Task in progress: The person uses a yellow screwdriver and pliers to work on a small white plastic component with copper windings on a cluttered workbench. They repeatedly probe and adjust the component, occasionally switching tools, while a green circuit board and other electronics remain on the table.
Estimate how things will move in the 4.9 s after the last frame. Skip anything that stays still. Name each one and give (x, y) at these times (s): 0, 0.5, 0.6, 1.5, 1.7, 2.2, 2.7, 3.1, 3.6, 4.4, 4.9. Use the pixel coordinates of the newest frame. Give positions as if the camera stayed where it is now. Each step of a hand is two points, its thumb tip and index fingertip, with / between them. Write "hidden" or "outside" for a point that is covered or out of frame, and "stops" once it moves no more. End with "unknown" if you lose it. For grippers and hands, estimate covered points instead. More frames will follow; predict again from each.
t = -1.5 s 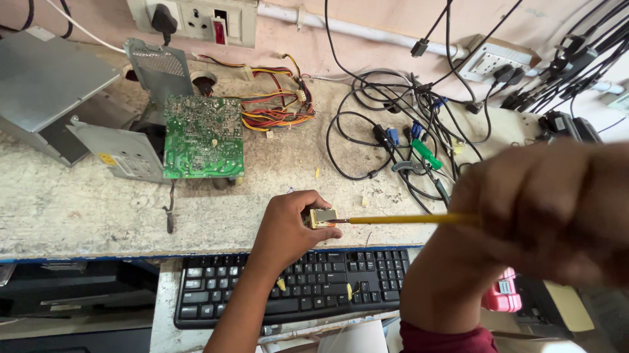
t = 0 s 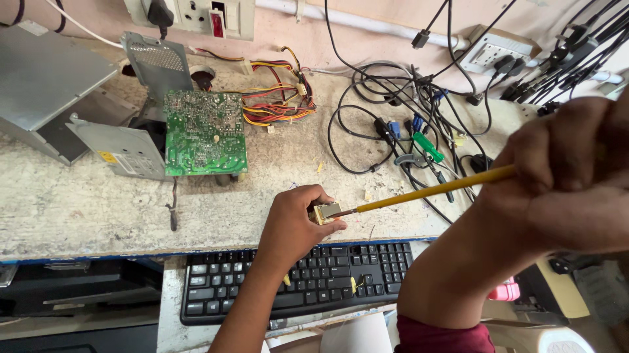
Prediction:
yellow screwdriver: (462, 183) (430, 143) (429, 139) (421, 138) (431, 142) (437, 145) (424, 144) (393, 123) (433, 148) (424, 137) (418, 119)
small white transformer with copper windings: (326, 213) (324, 213) (325, 212) (325, 215) (327, 213) (329, 215) (326, 211) (327, 213) (327, 212) (327, 211) (322, 199)
left hand: (346, 226)/(327, 207) (345, 227)/(327, 206) (342, 228)/(326, 208) (341, 227)/(325, 207) (341, 224)/(337, 211) (342, 220)/(336, 210) (340, 218)/(331, 210) (339, 218)/(331, 210) (339, 220)/(332, 210) (340, 216)/(332, 210) (338, 212)/(322, 187)
right hand: outside/(618, 164) outside/(554, 101) outside/(550, 92) outside/(546, 41) (594, 78)/(568, 92) (603, 81)/(551, 111) outside/(553, 92) outside/(486, 16) (608, 63)/(591, 90) outside/(544, 20) outside/(494, 25)

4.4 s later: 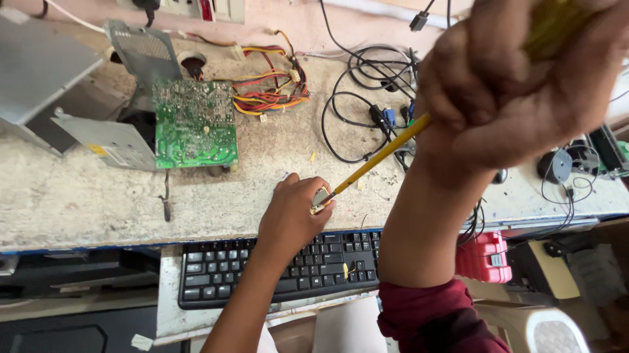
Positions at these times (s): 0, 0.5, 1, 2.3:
yellow screwdriver: (413, 130) (403, 115) (401, 120) (411, 111)
small white transformer with copper windings: (320, 199) (316, 188) (310, 191) (309, 191)
left hand: (333, 204)/(325, 198) (332, 200)/(316, 176) (312, 215)/(321, 186) (311, 212)/(317, 179)
right hand: outside/(536, 10) outside/(483, 16) outside/(522, 32) outside/(538, 37)

